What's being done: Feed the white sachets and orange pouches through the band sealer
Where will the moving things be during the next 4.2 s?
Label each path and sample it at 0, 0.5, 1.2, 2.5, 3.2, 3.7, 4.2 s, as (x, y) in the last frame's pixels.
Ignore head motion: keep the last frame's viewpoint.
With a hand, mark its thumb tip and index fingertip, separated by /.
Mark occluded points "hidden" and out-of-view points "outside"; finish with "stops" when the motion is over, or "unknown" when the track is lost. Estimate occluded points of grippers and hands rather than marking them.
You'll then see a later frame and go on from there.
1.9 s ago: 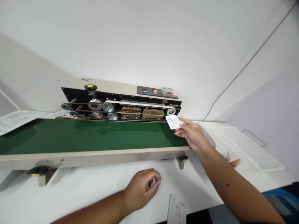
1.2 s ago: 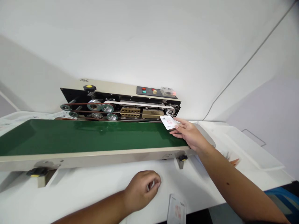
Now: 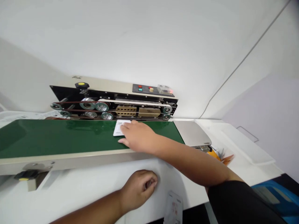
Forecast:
white sachet with red print: (121, 128) (133, 134) (178, 120) (132, 118) stops
white sachet with red print: (174, 208) (174, 208) (174, 208) (174, 208) (167, 201) (158, 176) (159, 180)
left hand: (153, 183)/(155, 188) (154, 183)/(156, 188) (153, 181)/(156, 185) (154, 181)/(155, 185) (155, 182)/(155, 185) (156, 180)/(158, 171) (155, 180)/(153, 173)
right hand: (122, 141)/(123, 131) (146, 132)/(140, 133) (184, 125)/(180, 126) (170, 186)/(160, 172) (163, 198)/(162, 192) (162, 175)/(160, 172) (165, 178)/(163, 178)

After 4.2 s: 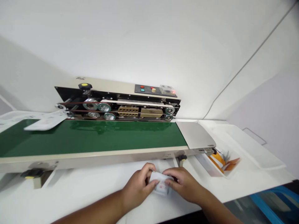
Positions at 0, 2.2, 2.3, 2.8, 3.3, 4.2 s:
white sachet with red print: (161, 183) (123, 118) (123, 118) (123, 118) (123, 118) hidden
left hand: (157, 181)/(155, 174) (156, 184)/(157, 188) (156, 183)/(157, 188) (155, 183)/(156, 188) (155, 184)/(156, 188) (156, 185)/(157, 190)

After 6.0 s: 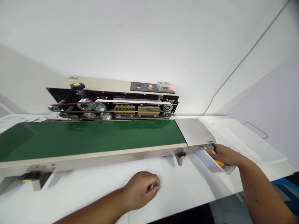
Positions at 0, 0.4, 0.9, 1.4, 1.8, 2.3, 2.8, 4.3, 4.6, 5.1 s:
bunch of white sachets and orange pouches: hidden hidden (272, 135) (214, 163) (165, 186) (160, 184) (160, 173) (159, 169) (158, 168) (157, 166)
left hand: (157, 187)/(158, 191) (156, 186)/(157, 190) (156, 185)/(157, 190) (144, 185)/(156, 170) (163, 212)/(165, 172) (159, 196)/(160, 160) (153, 183)/(159, 164) (155, 174)/(158, 176) (153, 180)/(157, 183) (158, 196)/(159, 182)

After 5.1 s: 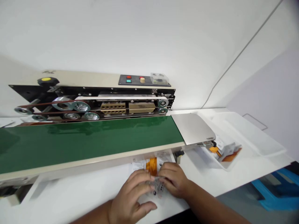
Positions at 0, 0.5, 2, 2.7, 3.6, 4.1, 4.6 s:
white sachet with black text: (158, 181) (163, 170) (162, 170) (160, 172) (158, 171) (158, 171) (161, 169)
left hand: (153, 204)/(154, 189) (160, 220)/(167, 193) (156, 201)/(163, 178) (155, 201)/(166, 180) (154, 202)/(166, 182) (155, 202)/(166, 181) (157, 208)/(167, 180)
right hand: (162, 179)/(158, 181) (170, 171)/(165, 173) (168, 171)/(166, 175) (166, 172)/(167, 177) (164, 170)/(166, 176) (163, 170)/(165, 175) (167, 168)/(166, 174)

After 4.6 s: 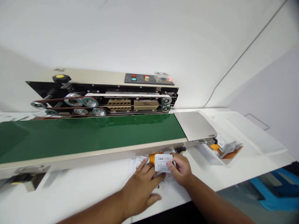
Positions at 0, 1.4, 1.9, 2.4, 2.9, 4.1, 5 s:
white sachet with black text: (164, 163) (167, 160) (175, 160) (160, 167) (162, 177) (199, 107) (180, 108)
white sachet with red print: hidden (161, 185) (151, 162) (155, 170) (160, 179) hidden hidden
left hand: (160, 199)/(169, 173) (158, 189)/(169, 184) (147, 164)/(146, 165) (152, 172)/(147, 174) (153, 177)/(157, 176) (154, 175)/(157, 176) (154, 175)/(156, 178)
right hand: (169, 162)/(168, 168) (173, 160)/(169, 163) (179, 163)/(177, 159) (168, 170)/(166, 168) (165, 176)/(160, 170) (202, 107)/(200, 109) (181, 108)/(180, 108)

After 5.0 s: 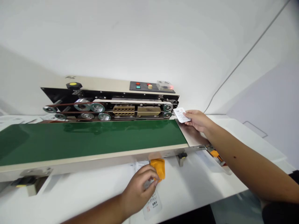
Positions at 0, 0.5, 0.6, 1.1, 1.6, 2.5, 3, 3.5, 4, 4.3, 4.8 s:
white sachet with black text: (181, 114) (179, 114) (179, 114) (171, 141) (161, 173) (169, 115) (151, 116) stops
white sachet with red print: hidden hidden hidden hidden (163, 179) (161, 171) (157, 173) (184, 116) (175, 116) (167, 117) (149, 117)
left hand: (156, 180)/(158, 184) (157, 180)/(158, 183) (157, 180)/(158, 184) (157, 181)/(157, 166) (158, 183)/(159, 183) (155, 177)/(157, 182) (155, 179)/(156, 183) (157, 183)/(158, 185) (158, 185)/(158, 188) (159, 186)/(158, 189) (158, 185)/(155, 191)
right hand: (182, 114)/(181, 115) (179, 113)/(179, 114) (179, 113)/(179, 114) (173, 138)/(168, 137) (168, 169)/(160, 171) (172, 116)/(172, 113) (161, 177)/(159, 172) (184, 115)/(183, 112) (175, 115)/(181, 110) (172, 115)/(177, 113) (172, 172)/(171, 173)

